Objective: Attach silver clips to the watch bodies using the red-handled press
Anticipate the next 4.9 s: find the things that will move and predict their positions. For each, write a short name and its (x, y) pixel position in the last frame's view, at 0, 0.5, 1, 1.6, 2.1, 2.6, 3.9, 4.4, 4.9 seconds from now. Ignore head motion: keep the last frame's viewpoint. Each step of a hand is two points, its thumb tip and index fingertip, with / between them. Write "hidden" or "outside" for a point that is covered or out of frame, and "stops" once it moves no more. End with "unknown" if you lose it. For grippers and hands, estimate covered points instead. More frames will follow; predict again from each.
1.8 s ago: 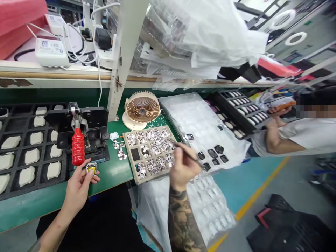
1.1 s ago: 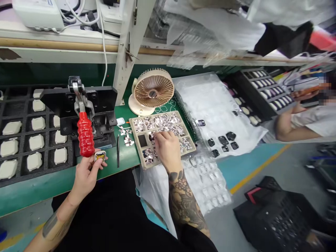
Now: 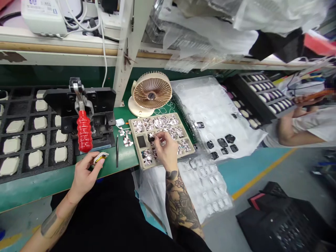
smartwatch body: (101, 157) (80, 163) (69, 163) (100, 174) (115, 171) (119, 175) (65, 164) (43, 169) (29, 180)
red press handle: (85, 132) (85, 132) (85, 132) (85, 132) (85, 132) (85, 132) (85, 132) (85, 132) (92, 30)
white watch back cover: hidden hidden hidden hidden hidden (214, 193) (98, 157) (87, 157) (82, 160)
left hand: (103, 161)/(102, 155) (102, 159)/(104, 157) (98, 157)/(100, 156) (99, 160)/(97, 157) (100, 159)/(96, 149) (103, 160)/(97, 145) (95, 162)/(99, 152) (86, 160)/(88, 149) (86, 167)/(81, 158)
right hand: (157, 138)/(156, 137) (109, 156)/(107, 154) (99, 162)/(96, 153) (102, 171)/(99, 159) (190, 199)/(190, 191) (216, 197)/(213, 190) (103, 157)/(99, 155) (101, 150)/(103, 137) (79, 137)/(86, 86)

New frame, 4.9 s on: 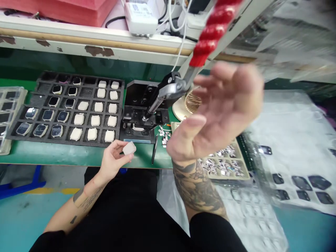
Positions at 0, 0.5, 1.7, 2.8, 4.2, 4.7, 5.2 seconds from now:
smartwatch body: (129, 149) (128, 143) (122, 129) (122, 129) hidden hidden hidden
smartwatch body: (138, 128) (141, 129) (95, 119) (87, 93) stops
smartwatch body: (77, 81) (77, 81) (77, 81) (74, 80) (129, 150) (136, 147) (136, 149)
black tweezers: (155, 148) (155, 148) (155, 148) (166, 155) (152, 156) (171, 155) (185, 99)
red press handle: (215, 28) (226, 27) (229, 22) (166, 121) stops
left hand: (134, 155)/(127, 146) (127, 149)/(128, 138) (94, 117)/(92, 111) (80, 78)/(81, 80) (132, 153)/(133, 141) (135, 144)/(138, 142) (137, 150)/(136, 142)
right hand: (202, 125)/(215, 81) (138, 132)/(133, 128) (195, 48)/outside (166, 158)/(161, 150) (148, 156)/(144, 155) (166, 154)/(162, 155) (180, 100)/(176, 102)

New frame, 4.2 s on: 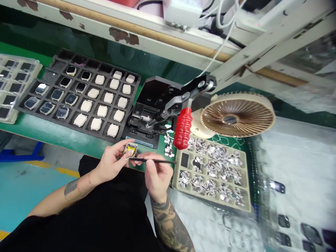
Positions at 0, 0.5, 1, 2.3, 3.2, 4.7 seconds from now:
smartwatch body: (131, 149) (137, 147) (135, 148) (143, 150) (143, 153) (142, 153)
black tweezers: (152, 160) (173, 165) (205, 109) (160, 152) stops
white tray liner sheet: (215, 231) (215, 231) (215, 231) (212, 246) outside outside
left hand: (133, 153)/(136, 141) (138, 144)/(141, 142) (138, 150)/(139, 141) (148, 156)/(147, 144) (147, 160)/(147, 149) (148, 159)/(145, 145)
right hand: (149, 160)/(144, 158) (169, 163)/(164, 163) (200, 109)/(194, 109) (213, 219)/(218, 220) (199, 236)/(200, 231) (178, 238)/(183, 234)

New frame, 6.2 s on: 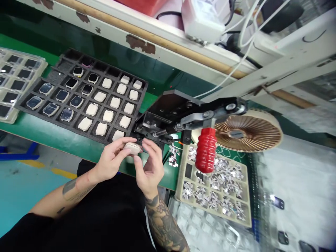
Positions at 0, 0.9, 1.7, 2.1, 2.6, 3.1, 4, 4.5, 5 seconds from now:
smartwatch body: (132, 149) (129, 150) (129, 150) (149, 168) (150, 157) (151, 156) (147, 154) (145, 158) (130, 154)
red press handle: (206, 150) (281, 161) (269, 55) stops
white watch back cover: (132, 148) (129, 149) (127, 148) (148, 166) (148, 156) (151, 155) (147, 154) (145, 157) (130, 153)
left hand: (131, 149)/(136, 138) (133, 159)/(128, 145) (133, 157)/(131, 143) (152, 169)/(149, 167) (153, 159)/(149, 153) (155, 157)/(153, 147) (148, 157)/(149, 145) (149, 161)/(151, 151) (132, 160)/(135, 147)
right hand: (137, 155)/(141, 143) (238, 138)/(224, 99) (161, 158)/(160, 146) (206, 159)/(199, 152) (208, 161)/(204, 159) (162, 162)/(157, 164) (155, 160)/(153, 166) (146, 160)/(151, 166) (152, 143)/(144, 133)

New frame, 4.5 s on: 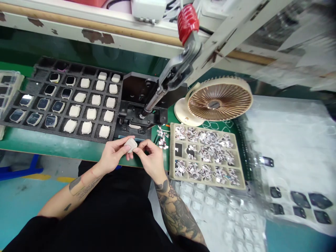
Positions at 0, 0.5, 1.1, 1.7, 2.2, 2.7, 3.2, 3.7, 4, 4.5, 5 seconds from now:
smartwatch body: (135, 126) (137, 125) (154, 146) (120, 140) (79, 74) (88, 73) stops
smartwatch body: (131, 146) (116, 145) (132, 124) (128, 124) hidden hidden hidden hidden hidden hidden hidden
smartwatch body: (70, 80) (70, 80) (70, 80) (70, 80) (69, 81) (68, 82) (66, 84) (134, 144) (134, 147) (134, 147) (132, 144)
black tweezers: (153, 149) (153, 149) (153, 149) (153, 149) (153, 149) (153, 149) (164, 156) (165, 158) (156, 154) (155, 153) (161, 156)
red press handle: (188, 24) (188, 24) (188, 24) (188, 24) (189, 108) (162, 122) stops
white watch back cover: hidden hidden (154, 145) (120, 140) (78, 73) (88, 73) stops
white watch back cover: (131, 145) (116, 144) hidden hidden hidden hidden hidden hidden hidden hidden hidden
left hand: (133, 146)/(136, 139) (119, 150)/(120, 137) (132, 130)/(138, 128) (116, 139)/(122, 137) (77, 73)/(79, 70) (79, 83)/(72, 81) (68, 83)/(69, 78) (137, 146)/(138, 140) (137, 148)/(138, 143) (137, 148)/(140, 141) (135, 146)/(136, 138)
right hand: (133, 147)/(139, 152) (139, 132)/(130, 123) (156, 153)/(154, 138) (143, 136)/(147, 120) (155, 102)/(162, 90) (152, 148)/(152, 140) (164, 162)/(161, 149) (157, 155)/(157, 151) (145, 151)/(145, 146) (144, 150)/(143, 146) (152, 154)/(153, 150)

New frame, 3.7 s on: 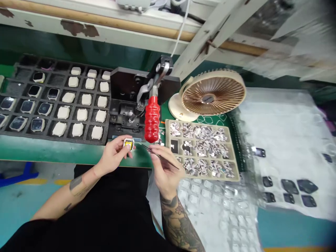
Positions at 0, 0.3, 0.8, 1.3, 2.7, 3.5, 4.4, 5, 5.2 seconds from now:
black tweezers: (160, 157) (151, 152) (149, 152) (156, 154) (153, 147) stops
left hand: (132, 145)/(133, 139) (131, 148)/(133, 143) (131, 148)/(134, 141) (129, 146)/(130, 138) (131, 148)/(129, 142) (133, 150)/(133, 147) (134, 152)/(129, 156) (133, 149)/(125, 137) (136, 152)/(132, 139)
right hand: (152, 154)/(151, 150) (140, 150)/(139, 146) (139, 149)/(138, 146) (146, 153)/(148, 149) (168, 154)/(162, 143) (195, 149)/(192, 144) (133, 156)/(132, 144) (159, 187)/(159, 179) (208, 203)/(208, 194)

